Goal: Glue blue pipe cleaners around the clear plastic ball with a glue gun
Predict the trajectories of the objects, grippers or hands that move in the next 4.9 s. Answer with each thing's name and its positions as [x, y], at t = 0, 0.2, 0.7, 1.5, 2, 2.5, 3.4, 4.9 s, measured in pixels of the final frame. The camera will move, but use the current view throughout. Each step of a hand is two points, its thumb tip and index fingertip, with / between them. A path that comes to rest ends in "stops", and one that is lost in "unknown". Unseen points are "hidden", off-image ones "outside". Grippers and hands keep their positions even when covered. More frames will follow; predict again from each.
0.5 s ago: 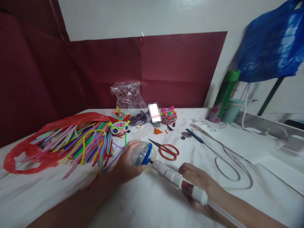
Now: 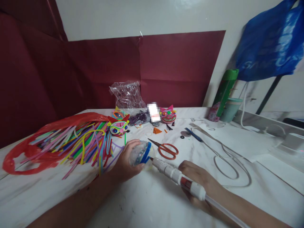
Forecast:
white glue gun: [179, 177] [178, 179] [178, 180] [179, 179] [179, 175] [179, 177] [179, 175] [187, 149]
right hand: [181, 181]/[184, 188] [182, 182]/[184, 189] [181, 183]/[184, 189] [182, 182]/[183, 188] [182, 178]/[186, 185] [183, 180]/[186, 187] [183, 180]/[187, 188] [195, 157]/[195, 154]

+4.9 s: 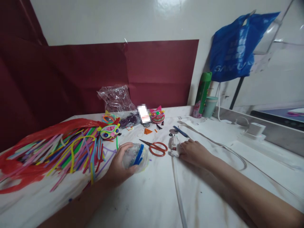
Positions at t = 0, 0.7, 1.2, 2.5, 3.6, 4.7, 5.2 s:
left hand: [135, 165]/[134, 146] [136, 167]/[135, 148] [137, 165]/[135, 148] [139, 163]/[135, 145] [128, 147]/[125, 147] [138, 152]/[131, 150] unknown
right hand: [182, 152]/[182, 150] [147, 160]/[145, 163] [147, 162]/[146, 165] [147, 164]/[140, 161] [142, 176]/[132, 171] [142, 173]/[138, 150] [144, 167]/[142, 153]

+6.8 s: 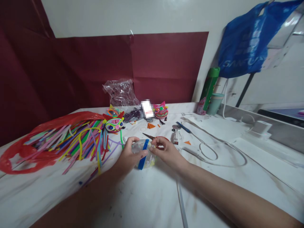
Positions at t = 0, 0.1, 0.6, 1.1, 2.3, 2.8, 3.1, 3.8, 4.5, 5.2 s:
clear plastic ball with blue band: [143, 154] [142, 153] [133, 143] [137, 147] [137, 148] [137, 146] stops
white glue gun: [177, 138] [177, 138] [177, 138] [177, 138] [177, 141] [180, 140] [171, 150] [167, 156] [167, 156] [168, 154]
left hand: [147, 151]/[139, 142] [144, 148]/[137, 140] [126, 134]/[132, 134] [134, 144]/[131, 134] [136, 150]/[135, 137] [136, 149]/[133, 136] [136, 147]/[134, 135] [137, 149]/[136, 135] stops
right hand: [149, 148]/[152, 145] [149, 147]/[151, 145] [149, 153]/[149, 142] [159, 146]/[157, 145] [186, 150]/[184, 150] [177, 146]/[174, 148] [170, 160]/[169, 162] [169, 164]/[173, 166] [169, 164]/[174, 166] [170, 162]/[175, 165]

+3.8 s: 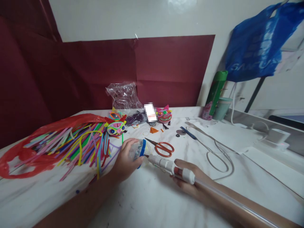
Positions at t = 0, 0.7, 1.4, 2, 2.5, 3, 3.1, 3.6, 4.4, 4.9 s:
clear plastic ball with blue band: [140, 152] [140, 152] [140, 152] [140, 152] [140, 152] [141, 153] [141, 153] [139, 151] [105, 195] [88, 193]
white glue gun: [172, 168] [172, 168] [173, 166] [173, 165] [172, 167] [173, 162] [173, 162] [186, 146] [184, 145] [182, 144]
left hand: [139, 156]/[138, 141] [140, 156]/[139, 142] [139, 157]/[139, 142] [140, 157]/[139, 142] [140, 156]/[139, 142] [141, 157]/[140, 142] [141, 157]/[140, 142] [138, 148]/[134, 137] [91, 198]/[117, 168] [65, 224]/[111, 183]
right hand: [175, 176]/[179, 179] [174, 176]/[180, 178] [176, 174]/[182, 178] [175, 173]/[183, 177] [176, 174]/[183, 178] [176, 172]/[182, 175] [177, 168]/[182, 171] [192, 153]/[191, 154] [107, 139]/[109, 142] [87, 161]/[91, 164]

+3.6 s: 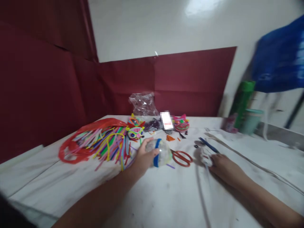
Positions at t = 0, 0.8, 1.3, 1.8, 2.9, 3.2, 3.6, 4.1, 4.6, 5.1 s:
clear plastic ball with blue band: [159, 153] [134, 183] [124, 178] [129, 181] [128, 182] [131, 179] [139, 172] [150, 170] stops
blue pipe cleaner: hidden hidden hidden hidden hidden [98, 131] [153, 137] [178, 156] [205, 146] [190, 159]
left hand: [158, 151]/[154, 141] [125, 182]/[142, 164] [112, 194]/[139, 174] [118, 194]/[144, 173] [126, 180]/[141, 170] [128, 170]/[139, 161] [136, 170]/[144, 156] [149, 170]/[154, 155] stops
right hand: [211, 165]/[210, 166] [131, 140]/[133, 143] [112, 157]/[115, 160] [112, 158]/[115, 160] [106, 157]/[109, 160] [95, 135]/[99, 136] [140, 142]/[138, 145] [160, 163]/[158, 168] [171, 156]/[166, 160] [160, 164]/[158, 169]

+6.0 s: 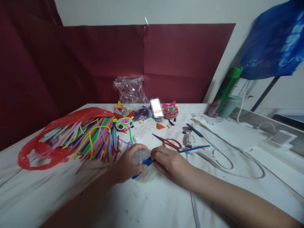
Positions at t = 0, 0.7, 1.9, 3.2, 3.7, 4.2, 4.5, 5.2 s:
clear plastic ball with blue band: [144, 166] [143, 166] [142, 164] [132, 147] [141, 151] stops
blue pipe cleaner: [181, 151] [172, 151] [168, 150] [132, 121] [140, 127] [136, 126] [138, 125] [138, 125]
left hand: [144, 167]/[146, 150] [143, 166]/[145, 150] [141, 163]/[145, 149] [122, 140]/[128, 137] [131, 143]/[134, 142] [129, 141]/[134, 140] [130, 142]/[134, 141] [132, 142]/[134, 139]
right hand: [154, 162]/[152, 165] [155, 160]/[153, 161] [155, 157]/[153, 157] [158, 149]/[154, 153] [155, 153]/[154, 158] [158, 148]/[156, 152] [154, 151]/[153, 155] [158, 150]/[158, 154]

